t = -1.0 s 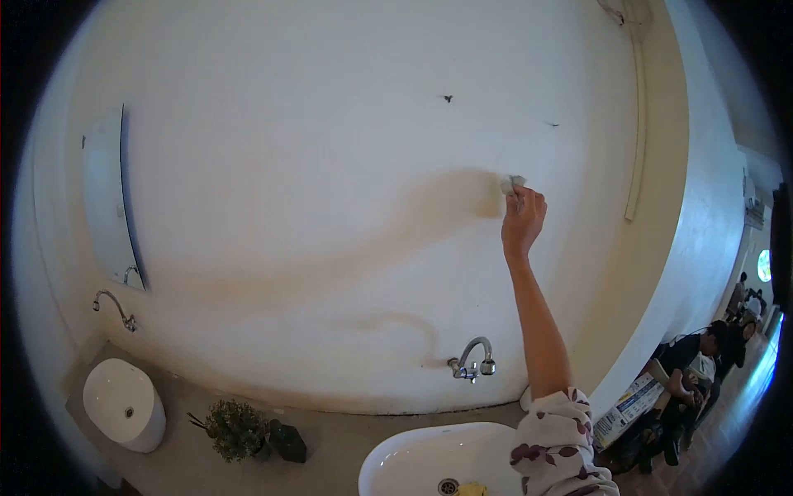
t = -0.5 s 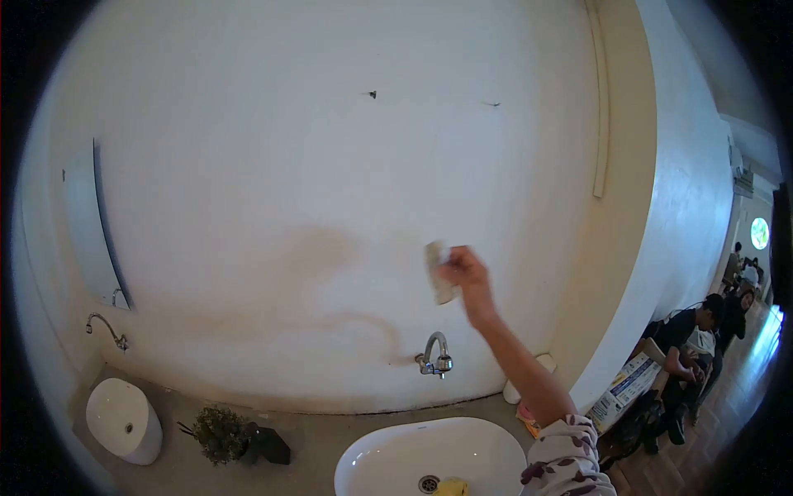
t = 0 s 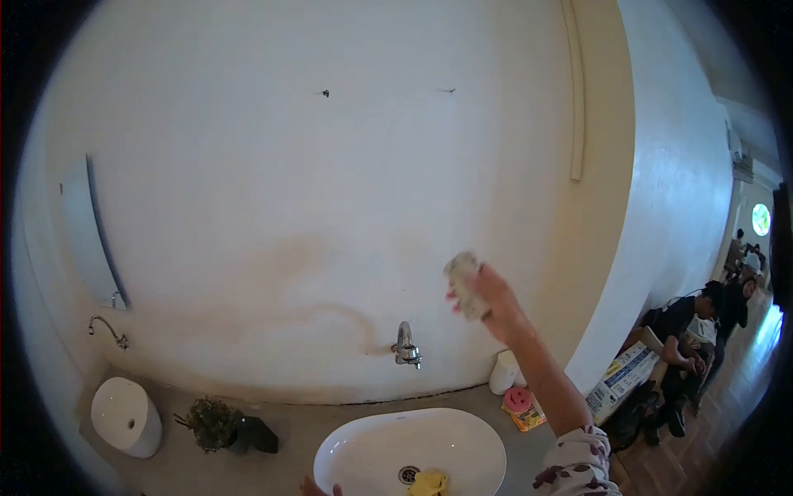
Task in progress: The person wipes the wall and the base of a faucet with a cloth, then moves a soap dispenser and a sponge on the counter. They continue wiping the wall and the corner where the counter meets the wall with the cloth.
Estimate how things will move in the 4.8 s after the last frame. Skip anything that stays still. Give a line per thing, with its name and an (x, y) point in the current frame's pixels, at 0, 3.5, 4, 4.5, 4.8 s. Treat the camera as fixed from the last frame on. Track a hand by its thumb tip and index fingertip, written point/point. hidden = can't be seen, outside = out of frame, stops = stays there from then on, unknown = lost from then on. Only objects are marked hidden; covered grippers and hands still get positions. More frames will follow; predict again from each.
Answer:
small soiled white cloth: (466, 284) (290, 299) (410, 459) (491, 410) (521, 254)
left hand: (337, 478)/(312, 467) outside/(321, 491) (358, 476)/(338, 462) (405, 473)/(388, 456) outside/(319, 490)
right hand: (466, 284)/(455, 277) (295, 302)/(290, 295) (413, 466)/(410, 451) (490, 412)/(502, 400) (527, 261)/(533, 250)

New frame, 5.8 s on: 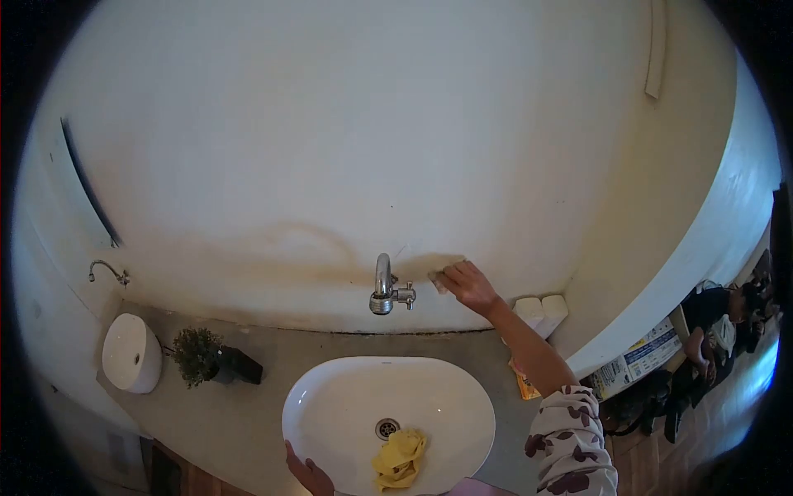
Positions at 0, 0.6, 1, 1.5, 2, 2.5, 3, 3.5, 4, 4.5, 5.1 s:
small soiled white cloth: (441, 277) (429, 300) (416, 245) (427, 275) (437, 307) (432, 304) (406, 236) (506, 101) (451, 297) (483, 126) (442, 181)
right hand: (450, 288)/(439, 276) (438, 311)/(427, 303) (428, 261)/(417, 247) (439, 288)/(428, 278) (448, 313)/(438, 305) (441, 310)/(429, 302) (416, 251)/(407, 238) (519, 129)/(510, 99) (464, 298)/(456, 292) (478, 136)/(489, 127) (463, 200)/(459, 189)

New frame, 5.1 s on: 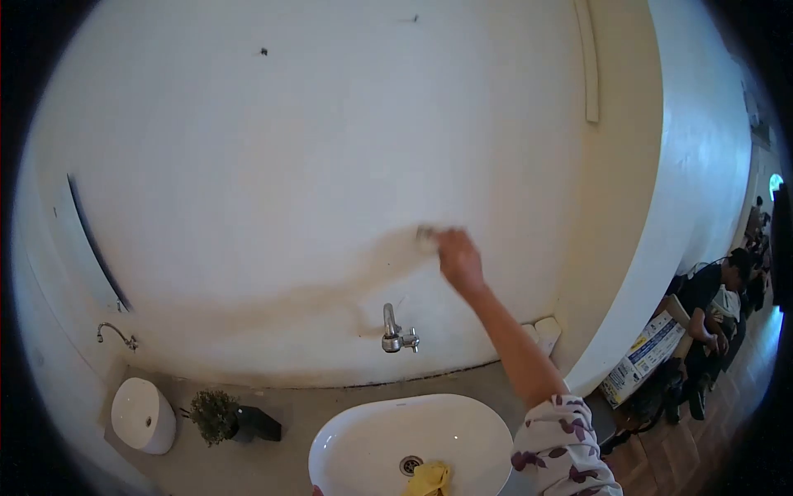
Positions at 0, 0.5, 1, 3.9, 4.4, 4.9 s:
small soiled white cloth: (428, 237) (419, 471) (390, 479) hidden (291, 351) (412, 492)
left hand: outside/(317, 488) (364, 478)/(351, 463) (381, 465)/(385, 461) unknown
right hand: (446, 249)/(442, 241) (427, 463)/(430, 443) (390, 484)/(394, 464) unknown

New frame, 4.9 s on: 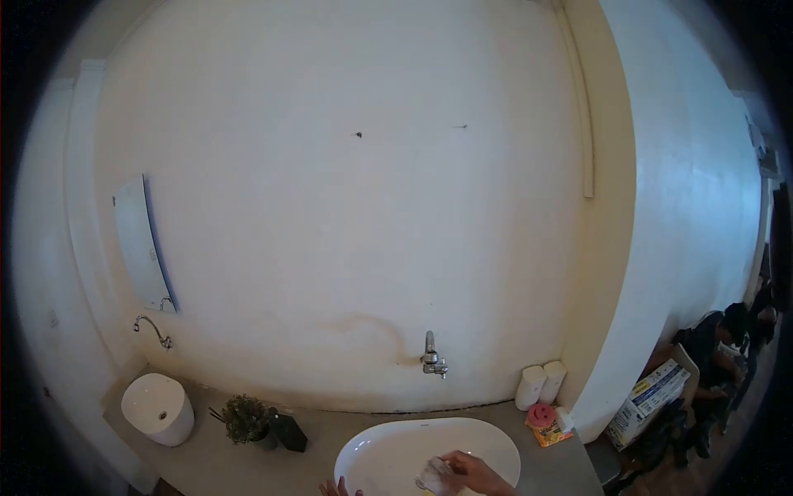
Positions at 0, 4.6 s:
small soiled white cloth: (436, 476) (463, 332)
left hand: (359, 491)/(341, 478) (426, 491)/(407, 491)
right hand: (439, 475)/(436, 463) (473, 337)/(465, 334)

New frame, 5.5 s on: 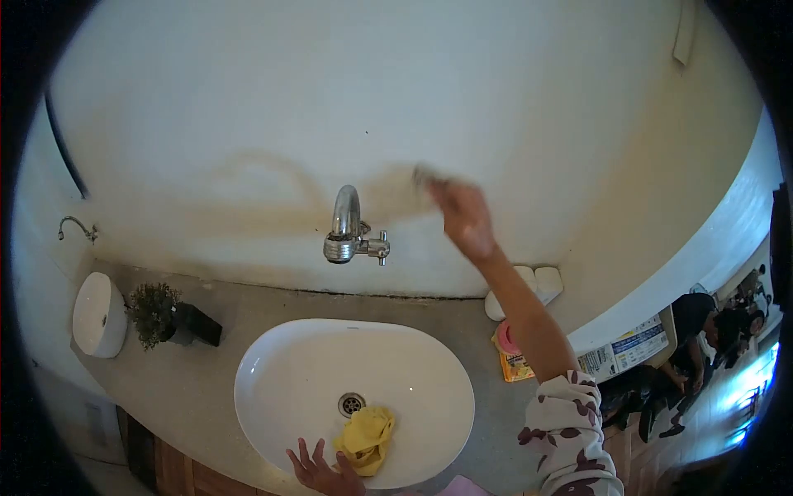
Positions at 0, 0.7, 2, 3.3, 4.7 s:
small soiled white cloth: (428, 180) (443, 200) (502, 452) (504, 453) (496, 455)
white soap dispenser: (504, 296) (504, 296) (529, 289) (514, 398) (503, 398)
white soap dispenser: (546, 284) (546, 284) (546, 284) (546, 284) (506, 318)
left hand: (343, 451)/(318, 443) (345, 449)/(315, 442) (521, 311)/(526, 269) (509, 421)/(520, 379) (515, 320)/(509, 284)
right hand: (440, 204)/(432, 186) (454, 221)/(444, 206) (513, 450)/(498, 444) (515, 449)/(497, 442) (508, 452)/(489, 448)

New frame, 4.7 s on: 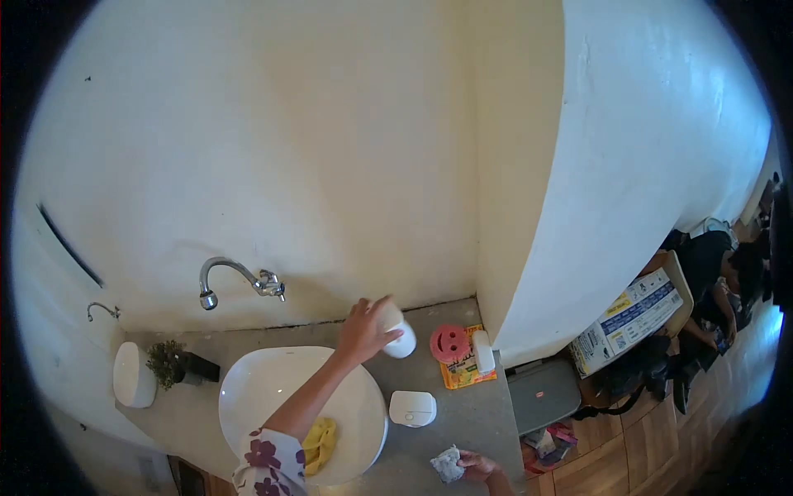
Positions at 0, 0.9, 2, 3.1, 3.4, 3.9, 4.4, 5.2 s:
small soiled white cloth: (447, 464) (438, 163) (364, 246) outside (354, 242) (216, 79) (398, 274) (487, 401)
white soap dispenser: (395, 331) (380, 353) (376, 349) (374, 350) (374, 349) (372, 347) (372, 349) (356, 466)
left hand: (400, 333)/(387, 298) (386, 356)/(374, 328) (385, 351)/(369, 325) (383, 347)/(366, 322) (384, 350)/(367, 326) (382, 346)/(365, 323) (382, 346)/(363, 321) (359, 488)/(333, 449)
right hand: (457, 461)/(442, 456) (437, 184)/(439, 164) (366, 256)/(360, 247) (344, 4)/outside (356, 253)/(360, 244) (238, 101)/(225, 92) (404, 285)/(404, 270) (500, 406)/(501, 399)

